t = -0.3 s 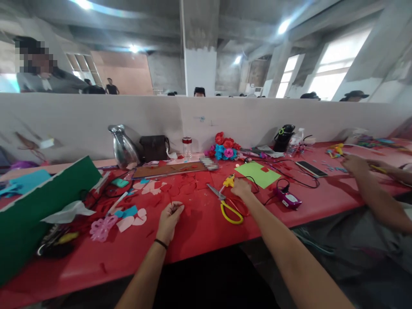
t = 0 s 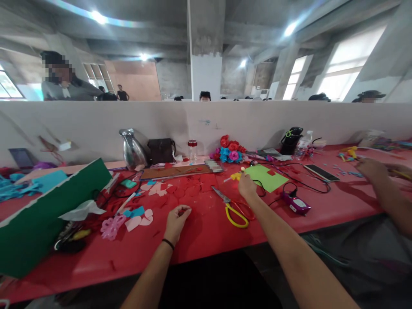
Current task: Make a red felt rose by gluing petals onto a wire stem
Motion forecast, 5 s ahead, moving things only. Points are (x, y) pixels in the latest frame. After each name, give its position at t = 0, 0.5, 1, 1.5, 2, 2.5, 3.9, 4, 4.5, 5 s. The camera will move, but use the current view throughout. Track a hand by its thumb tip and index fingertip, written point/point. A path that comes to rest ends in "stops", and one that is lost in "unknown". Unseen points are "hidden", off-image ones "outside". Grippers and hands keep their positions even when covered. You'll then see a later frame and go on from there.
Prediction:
yellow hot glue gun: (238, 177) (240, 183) (215, 215) (209, 217) (210, 216) (213, 214) (215, 216) (212, 217) (221, 206) (227, 190)
right hand: (240, 182)/(240, 176) (234, 187)/(232, 190) (212, 221)/(216, 225) (206, 223)/(213, 228) (207, 223)/(210, 225) (209, 221)/(213, 221) (211, 223)/(211, 219) (208, 225)/(208, 222) (218, 211)/(214, 205) (228, 189)/(228, 182)

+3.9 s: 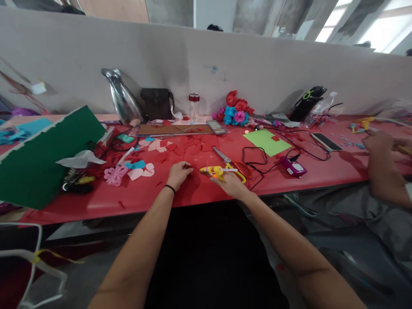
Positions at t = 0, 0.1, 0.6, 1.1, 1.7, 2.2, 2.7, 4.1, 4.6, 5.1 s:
yellow hot glue gun: (216, 172) (213, 173) (223, 163) (228, 150) (232, 150) stops
wire stem with red felt bud: (193, 170) (193, 170) (193, 169) (186, 164) (179, 159) (183, 161) (185, 162) stops
left hand: (193, 170)/(191, 168) (193, 170)/(191, 169) (194, 168)/(190, 167) (187, 164)/(185, 164) (181, 160)/(180, 160) (183, 160)/(185, 162) (184, 162)/(185, 164) stops
right hand: (210, 178)/(210, 175) (207, 180)/(207, 177) (218, 169)/(214, 164) (229, 150)/(230, 144) (195, 154)/(195, 158) (198, 155)/(198, 158) (196, 154)/(197, 157) (193, 155)/(195, 157) (194, 155)/(195, 157) (197, 154)/(196, 156)

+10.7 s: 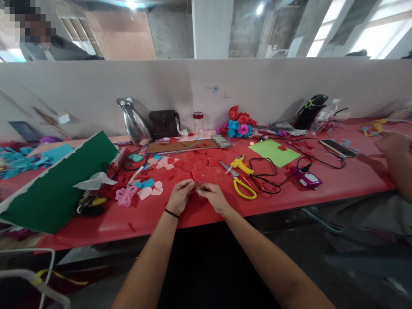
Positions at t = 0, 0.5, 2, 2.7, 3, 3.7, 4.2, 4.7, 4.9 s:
left hand: (196, 184)/(194, 183) (196, 184)/(194, 182) (196, 185)/(191, 185) (196, 186)/(190, 186) (197, 185)/(194, 182) (201, 191)/(194, 187) (189, 180)/(189, 182) (200, 185)/(198, 184) (200, 185)/(198, 184)

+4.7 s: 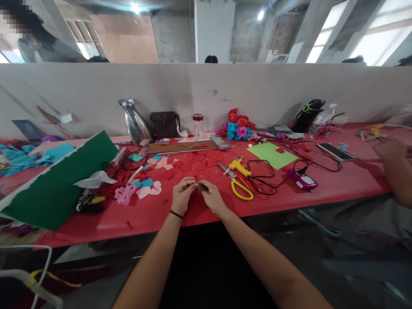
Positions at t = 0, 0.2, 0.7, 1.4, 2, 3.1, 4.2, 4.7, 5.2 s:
left hand: (198, 185)/(196, 184) (198, 185)/(196, 184) (194, 181)/(194, 181) (188, 179)/(185, 189) (186, 178)/(185, 188) (199, 186)/(194, 185) (196, 184)/(196, 184) (194, 183)/(193, 182) (196, 183)/(198, 184)

